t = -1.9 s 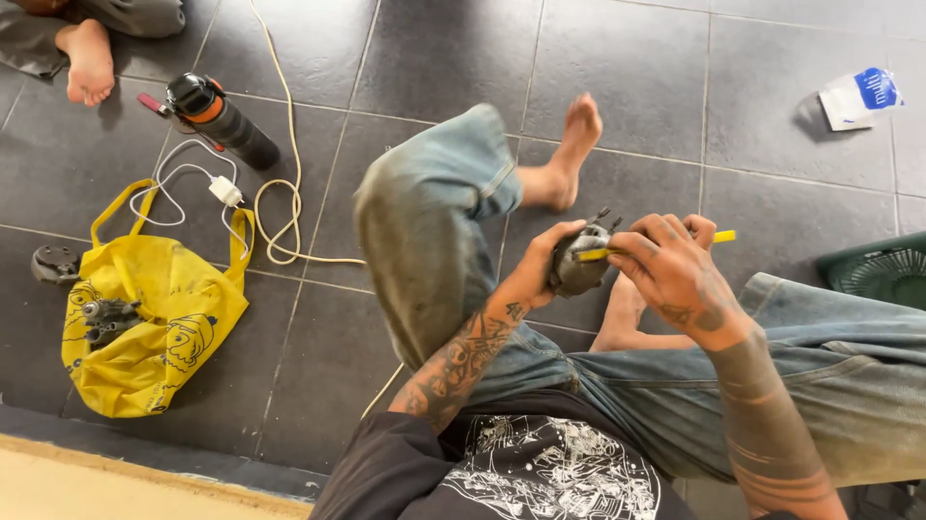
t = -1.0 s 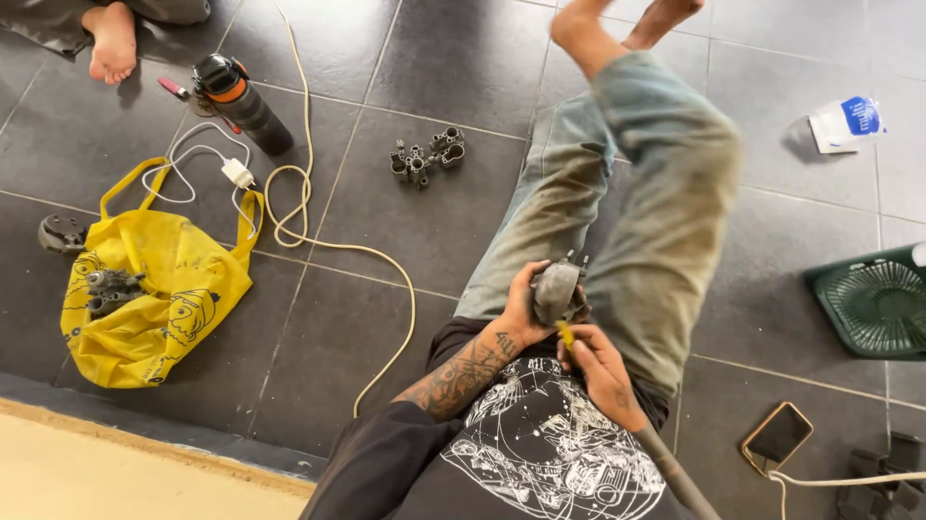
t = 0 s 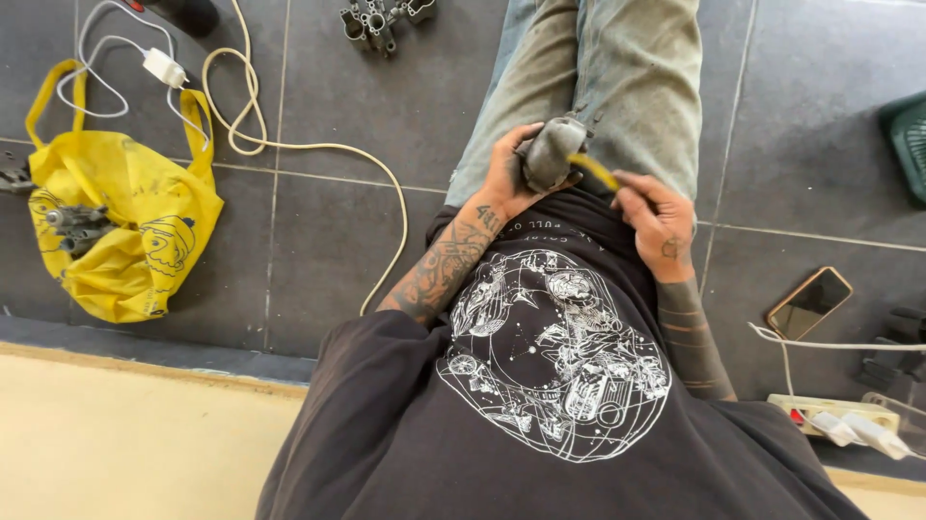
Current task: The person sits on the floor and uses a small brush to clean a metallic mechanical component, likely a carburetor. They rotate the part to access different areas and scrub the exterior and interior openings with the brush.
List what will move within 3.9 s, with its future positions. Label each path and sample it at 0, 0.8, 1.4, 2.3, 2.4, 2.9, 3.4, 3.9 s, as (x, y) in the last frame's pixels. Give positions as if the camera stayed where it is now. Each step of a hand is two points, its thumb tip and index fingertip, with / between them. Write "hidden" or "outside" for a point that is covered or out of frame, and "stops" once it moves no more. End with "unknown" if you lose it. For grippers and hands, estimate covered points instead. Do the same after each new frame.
small yellow-handled brush: (600, 173) (605, 182) (605, 166) (611, 166) (604, 178) (615, 166) (622, 162) (606, 184)
left hand: (545, 119)/(564, 128) (549, 111)/(573, 136) (545, 111)/(574, 134) (530, 104)/(568, 124) (531, 106)/(566, 123) (528, 116)/(530, 109) (530, 130)/(563, 119) (525, 126)/(551, 115)
right hand: (623, 190)/(616, 175) (627, 194)/(621, 183) (627, 189)/(626, 174) (633, 187)/(629, 174) (627, 192)/(623, 180) (638, 187)/(632, 177) (649, 185)/(642, 177) (625, 196)/(626, 185)

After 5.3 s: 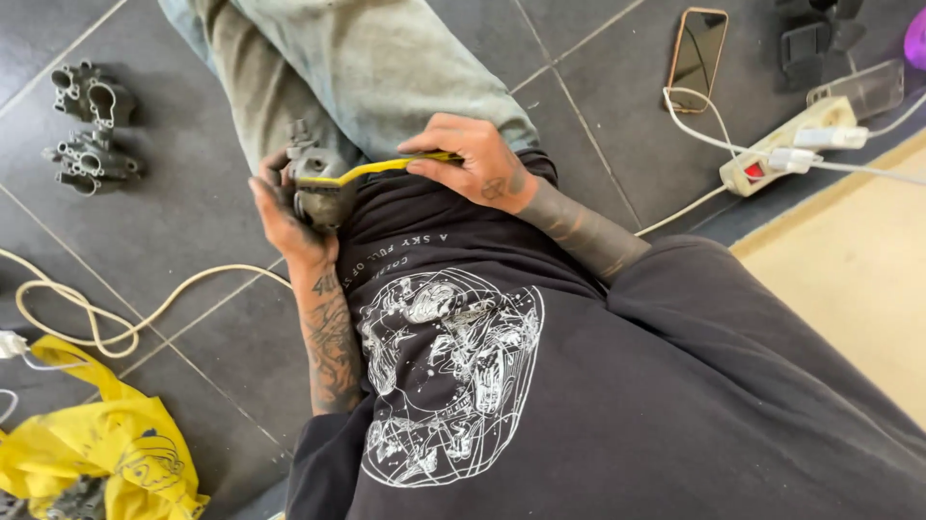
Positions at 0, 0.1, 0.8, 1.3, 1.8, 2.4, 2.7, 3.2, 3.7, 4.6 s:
gray metal carburetor part: (318, 182) (313, 181) (318, 190) (309, 183) (304, 175) (311, 170) (307, 161) (303, 173) (305, 173) (264, 201)
small yellow-handled brush: (376, 168) (380, 178) (435, 136) (380, 149) (371, 102) (351, 105) (365, 120) (364, 123) (335, 136) (320, 222)
left hand: (249, 183)/(289, 149) (245, 186)/(284, 152) (269, 177)/(301, 168) (258, 157)/(286, 149) (267, 157)/(292, 133) (271, 163)/(308, 129) (270, 152)/(303, 123) (245, 170)/(295, 145) (255, 160)/(287, 146) (224, 209)/(252, 164)
right hand: (410, 159)/(401, 152) (406, 169)/(401, 162) (458, 124)/(453, 132) (387, 129)/(390, 118) (379, 99)/(390, 76) (353, 105)/(367, 80) (368, 114)/(378, 89) (369, 121)/(385, 93) (341, 134)/(363, 116) (371, 233)/(336, 210)

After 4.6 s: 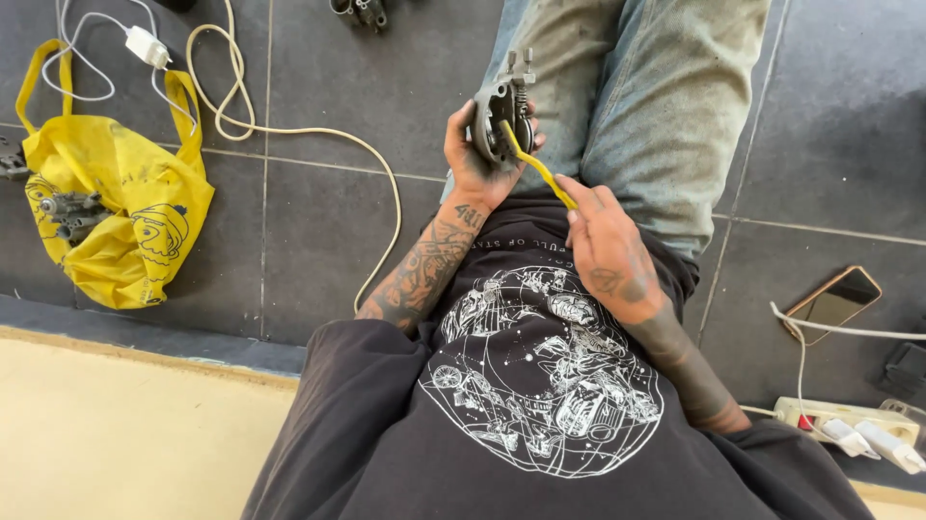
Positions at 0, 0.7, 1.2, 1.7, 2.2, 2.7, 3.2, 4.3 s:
gray metal carburetor part: (501, 121) (526, 144) (532, 137) (518, 128) (516, 126) (519, 129) (524, 127) (538, 136)
small yellow-handled brush: (544, 172) (558, 177) (565, 175) (554, 195) (551, 209) (552, 154) (604, 189) (600, 138)
left hand: (472, 102)/(521, 90) (506, 128)/(541, 111) (512, 114)/(538, 112) (493, 99)/(540, 104) (489, 96)/(540, 104) (493, 103)/(537, 107) (502, 104)/(539, 101) (522, 109)/(550, 112)
right hand: (576, 212)/(562, 174) (596, 212)/(567, 181) (590, 219)/(583, 183) (581, 235)/(565, 197) (584, 246)/(568, 211) (578, 196)/(568, 157) (633, 224)/(622, 193) (631, 153)/(612, 140)

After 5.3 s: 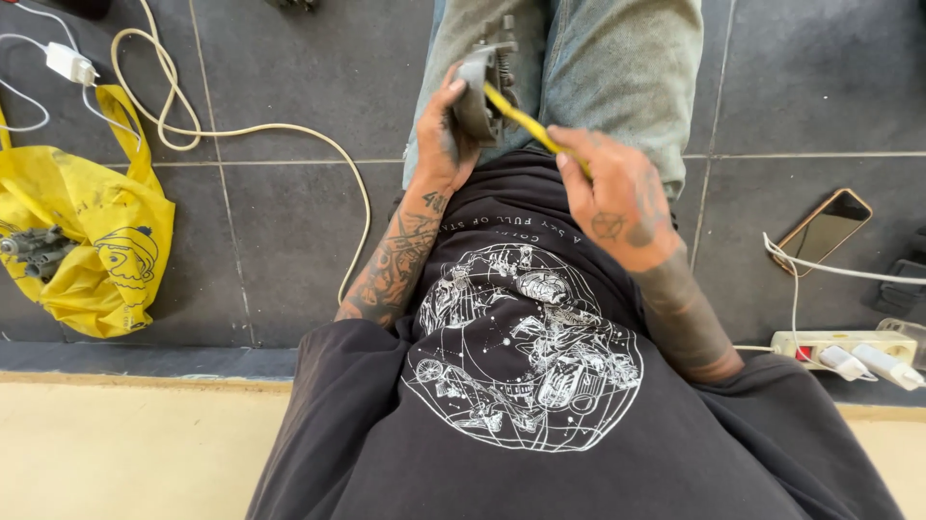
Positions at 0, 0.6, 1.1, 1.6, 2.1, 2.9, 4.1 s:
small yellow-handled brush: (532, 129) (521, 81) (536, 97) (606, 128) (542, 140) (513, 131) (551, 133)
left hand: (462, 84)/(481, 60) (455, 73)/(475, 52) (464, 76)/(467, 45) (443, 70)/(475, 59) (470, 94)/(480, 60) (433, 69)/(463, 51) (451, 62)/(488, 46)
right hand: (563, 155)/(553, 129) (553, 129)/(543, 92) (571, 137)/(556, 105) (652, 157)/(633, 135) (586, 168)/(572, 145) (542, 175)/(532, 142) (584, 167)/(573, 135)

